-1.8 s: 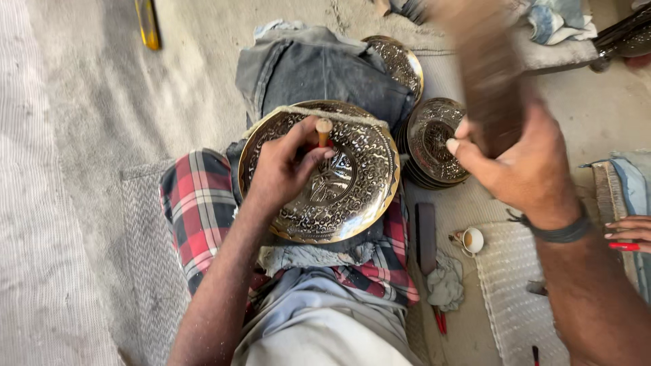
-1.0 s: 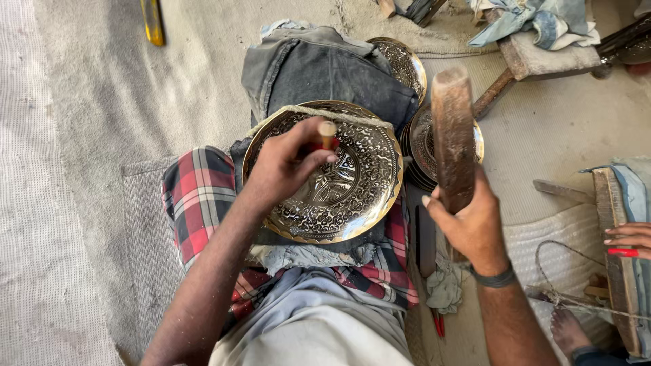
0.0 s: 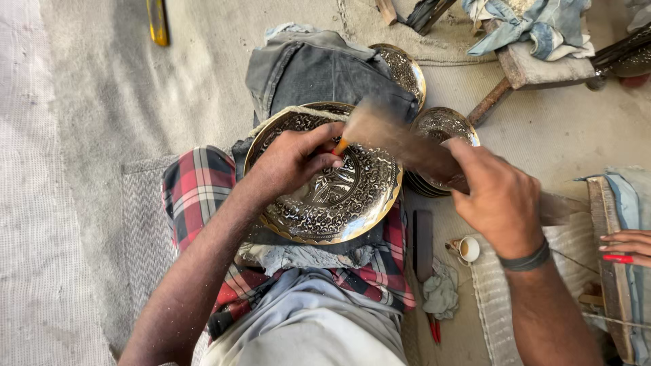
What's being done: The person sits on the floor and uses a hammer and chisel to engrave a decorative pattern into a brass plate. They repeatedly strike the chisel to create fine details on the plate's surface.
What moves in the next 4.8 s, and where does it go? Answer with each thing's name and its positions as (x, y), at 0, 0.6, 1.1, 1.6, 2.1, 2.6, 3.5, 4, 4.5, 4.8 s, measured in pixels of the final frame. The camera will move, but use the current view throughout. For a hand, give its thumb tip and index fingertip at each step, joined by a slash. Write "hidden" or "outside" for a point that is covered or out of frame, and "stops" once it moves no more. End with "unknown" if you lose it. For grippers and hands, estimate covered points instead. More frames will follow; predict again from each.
wooden bar mallet: (442, 163) (438, 169) (517, 114) (456, 140) (444, 177) (432, 167) (442, 147) (426, 171) (494, 130) (448, 143)
right hand: (453, 186)/(454, 139) (452, 193)/(458, 147) (452, 162)/(479, 126) (442, 180)/(459, 138) (416, 216)/(436, 181) (449, 186)/(447, 142) (437, 184)/(461, 136) (440, 201)/(447, 153) (436, 174)/(451, 157) (435, 180)/(450, 139)

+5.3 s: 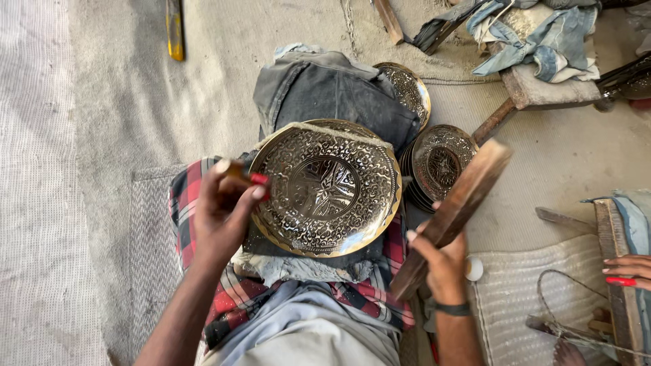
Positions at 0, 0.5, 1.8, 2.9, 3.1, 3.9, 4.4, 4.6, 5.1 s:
small chisel with orange and red handle: (244, 176) (308, 133) (284, 186) (319, 136) (318, 143) (316, 134) stops
wooden bar mallet: (451, 219) (448, 218) (442, 201) (431, 112) (425, 143) (437, 131) (448, 80) (443, 96) (431, 118)
left hand: (261, 188)/(239, 161) (323, 146)/(297, 120) (292, 205)/(274, 171) (332, 151)/(315, 124) (332, 149)/(318, 128) (328, 145)/(310, 114) stops
right hand: (411, 233)/(438, 201) (407, 236)/(433, 205) (394, 218)/(418, 202) (444, 143)/(441, 87) (449, 159)/(440, 102) (454, 148)/(449, 97) (455, 140)/(463, 87) (442, 154)/(448, 90) (455, 148)/(449, 95)

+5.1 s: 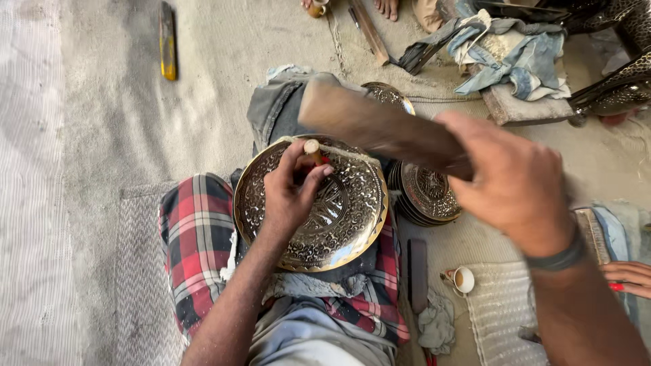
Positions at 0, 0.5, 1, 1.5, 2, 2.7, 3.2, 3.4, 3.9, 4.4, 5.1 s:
small chisel with orange and red handle: (316, 156) (316, 156) (318, 152) (320, 152) (322, 156) (320, 158) (321, 159) stops
wooden bar mallet: (422, 142) (440, 108) (484, 89) (440, 119) (429, 137) (422, 151) (428, 154) (455, 172) (451, 172) (445, 170) (438, 159)
left hand: (326, 166)/(309, 139) (327, 169)/(309, 141) (327, 171)/(311, 144) (328, 168)/(312, 139) (332, 170)/(317, 138) (329, 172)/(316, 141) (329, 172)/(317, 139) (330, 173)/(319, 141) (329, 176)/(319, 145) stops
right hand: (446, 170)/(439, 122) (452, 158)/(461, 111) (434, 162)/(443, 138) (443, 163)/(444, 108) (457, 178)/(456, 120) (449, 181)/(436, 127) (455, 184)/(446, 130) (462, 175)/(442, 135) (464, 182)/(445, 145) (462, 183)/(443, 144) (454, 178)/(442, 135)

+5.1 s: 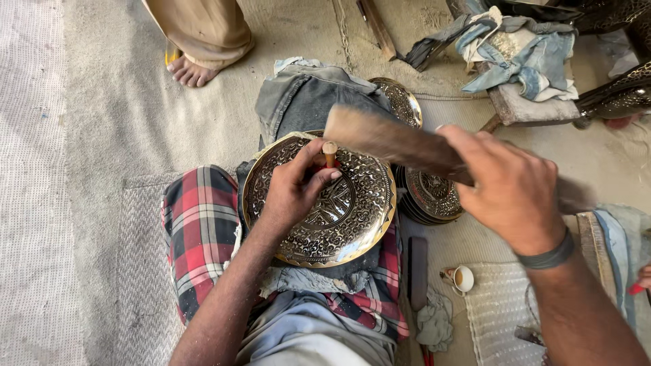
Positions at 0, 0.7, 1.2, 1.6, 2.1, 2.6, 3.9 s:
small chisel with orange and red handle: (331, 159) (332, 160) (336, 157) (337, 158) (335, 165) (339, 162) (360, 159)
wooden bar mallet: (448, 159) (438, 164) (438, 165) (435, 165) (439, 164) (445, 188) (436, 212)
left hand: (337, 174)/(331, 139) (337, 175)/(330, 139) (339, 175)/(334, 139) (339, 178)/(335, 140) (339, 178)/(337, 143) (340, 180)/(343, 145) (360, 176)/(375, 144)
right hand: (462, 178)/(454, 134) (458, 192)/(450, 140) (454, 195)/(457, 138) (453, 198)/(457, 144) (450, 203)/(463, 153) (453, 211)/(455, 163) (410, 236)/(428, 218)

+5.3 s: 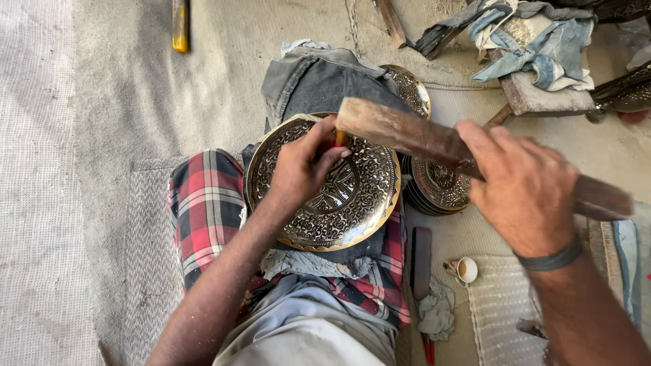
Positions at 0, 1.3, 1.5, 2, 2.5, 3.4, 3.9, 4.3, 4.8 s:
small chisel with orange and red handle: (340, 139) (369, 152) (376, 151) (369, 153) (371, 153) (363, 159) (364, 160) (362, 162) (358, 165)
wooden bar mallet: (473, 156) (505, 185) (473, 178) (456, 179) (443, 173) (467, 168) (440, 179) (441, 178) (450, 189)
left hand: (346, 153)/(338, 119) (369, 166)/(382, 138) (372, 167)/(382, 140) (369, 168)/(382, 138) (366, 169)/(381, 139) (362, 174)/(374, 144) (361, 176)/(371, 145) (357, 177)/(370, 148) (355, 180)/(370, 150)
right hand: (476, 167)/(468, 127) (449, 205)/(471, 197) (443, 210)/(468, 183) (444, 211)/(464, 175) (449, 212)/(466, 173) (455, 203)/(478, 169) (447, 216)/(461, 176) (448, 213)/(464, 176) (440, 215)/(463, 180)

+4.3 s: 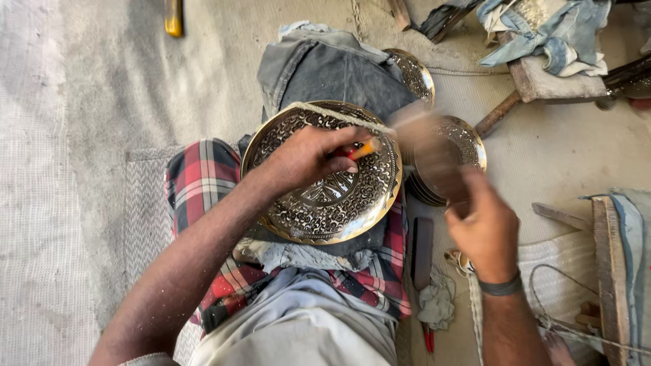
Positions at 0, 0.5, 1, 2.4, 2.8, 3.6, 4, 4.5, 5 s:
small chisel with orange and red handle: (359, 153) (355, 156) (359, 136) (370, 144) (369, 147) (369, 157) (368, 158) (362, 160) (361, 162)
wooden bar mallet: (442, 168) (452, 179) (423, 197) (431, 173) (431, 177) (426, 189) (419, 192) (452, 189) (447, 189)
left hand: (354, 169)/(367, 138) (352, 172)/(367, 140) (359, 150)/(365, 123) (363, 157)/(381, 129) (362, 157)/(383, 135) (364, 169)/(394, 141) (360, 170)/(385, 143) (355, 171)/(379, 147) (355, 172)/(378, 150)
right hand: (450, 203)/(467, 165) (442, 206)/(466, 170) (405, 232)/(423, 207) (440, 214)/(458, 177) (434, 213)/(452, 181) (426, 223)/(445, 192) (422, 226)/(444, 196) (420, 216)/(440, 197) (420, 219)/(439, 200)

